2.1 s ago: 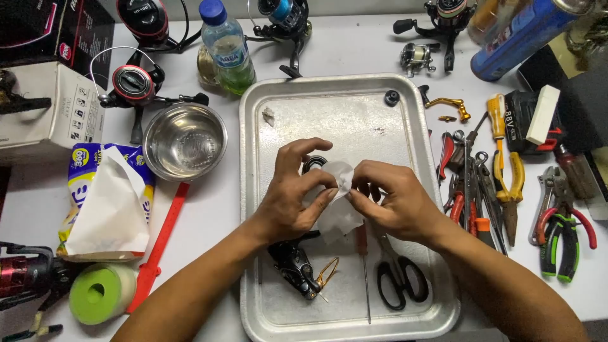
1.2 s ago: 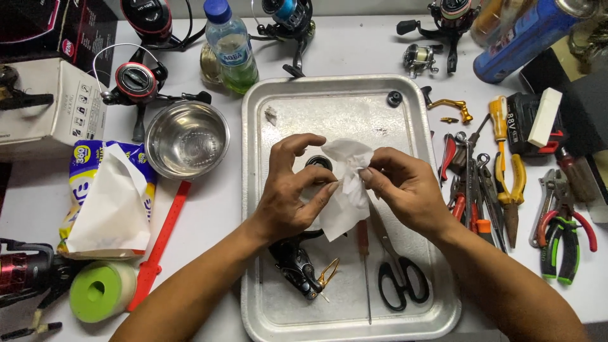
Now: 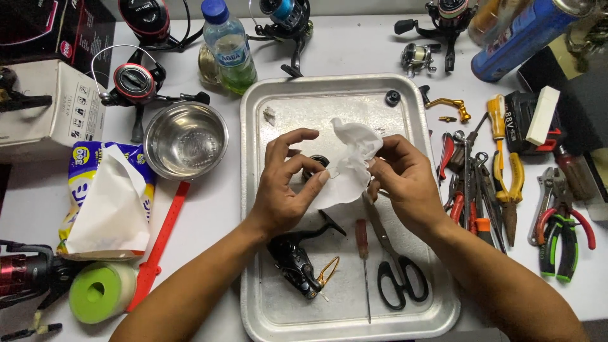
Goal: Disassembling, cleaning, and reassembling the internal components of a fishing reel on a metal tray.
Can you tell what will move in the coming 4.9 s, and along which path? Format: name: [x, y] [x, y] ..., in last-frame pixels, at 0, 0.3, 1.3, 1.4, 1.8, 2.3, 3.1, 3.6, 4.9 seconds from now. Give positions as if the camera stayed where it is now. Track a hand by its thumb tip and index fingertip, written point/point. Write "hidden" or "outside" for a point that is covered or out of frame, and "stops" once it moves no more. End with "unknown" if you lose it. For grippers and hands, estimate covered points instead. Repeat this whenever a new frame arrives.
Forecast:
white tissue sheet: [350, 165] [329, 185] [333, 195] [334, 192] [351, 177] [339, 200] [337, 202] [334, 195] [347, 195]
left hand: [327, 173]/[323, 175] [333, 177]/[331, 174] [335, 181]/[331, 184] [335, 181]/[328, 184] [322, 171]/[319, 175] [338, 189]/[335, 186] [336, 186]/[334, 189] [337, 187]/[332, 187] [339, 185]/[334, 184]
right hand: [365, 163]/[364, 152] [343, 188]/[341, 175] [347, 188]/[342, 173] [353, 182]/[345, 167] [368, 162]/[360, 153] [352, 185]/[347, 179] [350, 188]/[343, 186] [350, 186]/[344, 181] [362, 165]/[355, 162]

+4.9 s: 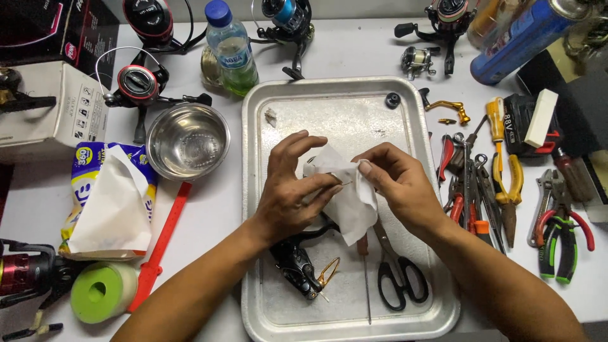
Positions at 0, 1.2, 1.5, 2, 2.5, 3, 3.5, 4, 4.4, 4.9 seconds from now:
white tissue sheet: [348, 195] [352, 214] [349, 208] [351, 213] [357, 214] [349, 213] [341, 204] [337, 198] [339, 205] [343, 210]
right hand: [363, 165]/[357, 163] [350, 184]/[346, 180] [347, 184]/[341, 181] [351, 186]/[347, 186] [352, 183]/[346, 179] [351, 184]/[344, 177] [347, 186]/[343, 184] [348, 184]/[342, 181] [345, 189]/[340, 188] [348, 186]/[343, 183]

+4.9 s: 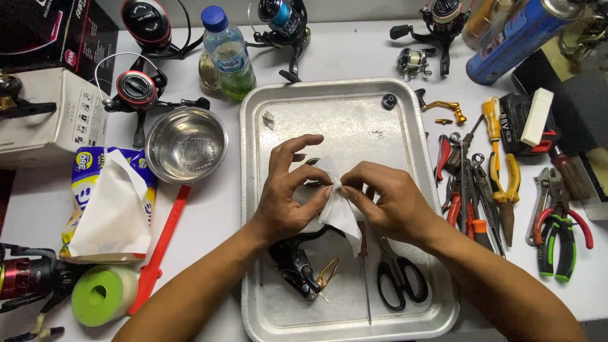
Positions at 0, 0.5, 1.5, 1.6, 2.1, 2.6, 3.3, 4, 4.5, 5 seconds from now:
white tissue sheet: [339, 211] [334, 200] [348, 210] [348, 211] [348, 211] [349, 210] [352, 191] [348, 210] [345, 207] [348, 188]
right hand: [344, 187]/[338, 185] [341, 189]/[338, 186] [347, 190]/[343, 185] [348, 190]/[341, 185] [347, 190]/[343, 188] [347, 192]/[345, 192] [362, 164]/[357, 160] [347, 191]/[343, 191] [345, 194]/[343, 192] [358, 172]/[354, 169]

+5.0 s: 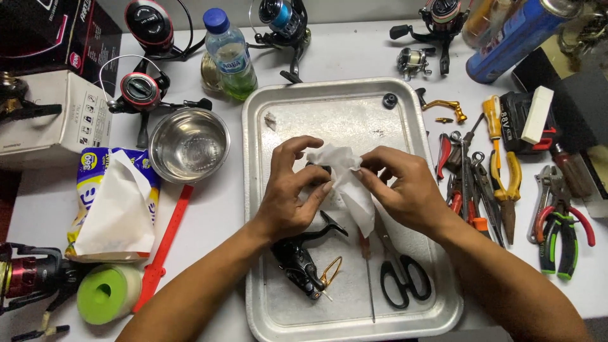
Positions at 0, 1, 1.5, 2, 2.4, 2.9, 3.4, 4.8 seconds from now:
white tissue sheet: [350, 186] [348, 193] [349, 211] [351, 212] [346, 198] [340, 204] [344, 208] [347, 216]
left hand: [330, 181]/[326, 184] [325, 177]/[323, 177] [336, 188]/[333, 181] [335, 191]/[333, 193] [328, 178]/[327, 178] [333, 185]/[333, 186] [340, 192]/[335, 193] [334, 189]/[332, 190]
right hand: [359, 171]/[355, 167] [360, 174]/[355, 172] [345, 190]/[345, 188] [346, 190]/[349, 191] [353, 178]/[350, 177] [345, 189]/[342, 187] stops

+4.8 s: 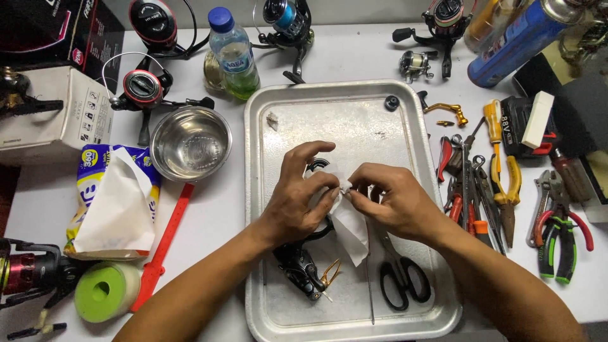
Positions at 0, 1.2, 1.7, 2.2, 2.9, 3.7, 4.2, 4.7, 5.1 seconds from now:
white tissue sheet: [349, 217] [347, 209] [348, 209] [343, 200] [355, 196] [344, 209] [343, 210] stops
left hand: [336, 190]/[334, 190] [335, 184]/[336, 185] [335, 187]/[336, 188] [331, 178]/[330, 178] [324, 170]/[322, 174] [339, 187]/[333, 185] [334, 188]/[332, 190] [333, 186]/[333, 187] [332, 183]/[331, 186]
right hand: [348, 191]/[347, 191] [347, 189]/[344, 187] [347, 189]/[344, 187] [352, 177]/[346, 175] [365, 170]/[360, 158] [350, 186]/[348, 181] [347, 187]/[345, 184] stops

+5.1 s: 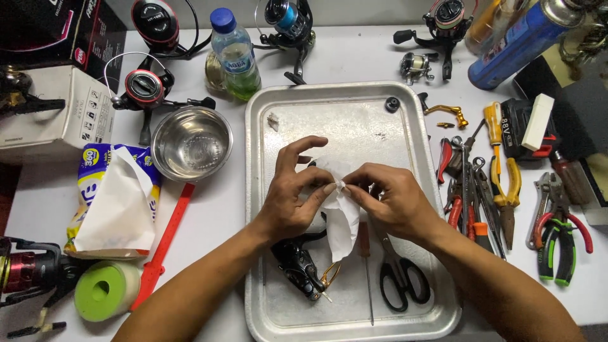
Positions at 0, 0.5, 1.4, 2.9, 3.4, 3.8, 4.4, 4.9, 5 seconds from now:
white tissue sheet: [341, 215] [345, 205] [342, 213] [341, 213] [337, 198] [346, 192] [335, 210] [341, 189] [330, 189]
left hand: [332, 183]/[331, 186] [336, 184]/[330, 185] [335, 184]/[329, 187] [332, 183]/[331, 183] [328, 176]/[326, 177] [324, 173]/[322, 175] [337, 189]/[334, 182] [327, 174]/[325, 174] [327, 172]/[325, 172]
right hand: [347, 186]/[343, 184] [347, 181]/[340, 176] [346, 189]/[342, 187] [348, 181]/[343, 178] [352, 172]/[346, 166] [365, 164]/[360, 156] [349, 188]/[345, 180] [362, 168]/[359, 159] [352, 176]/[347, 163]

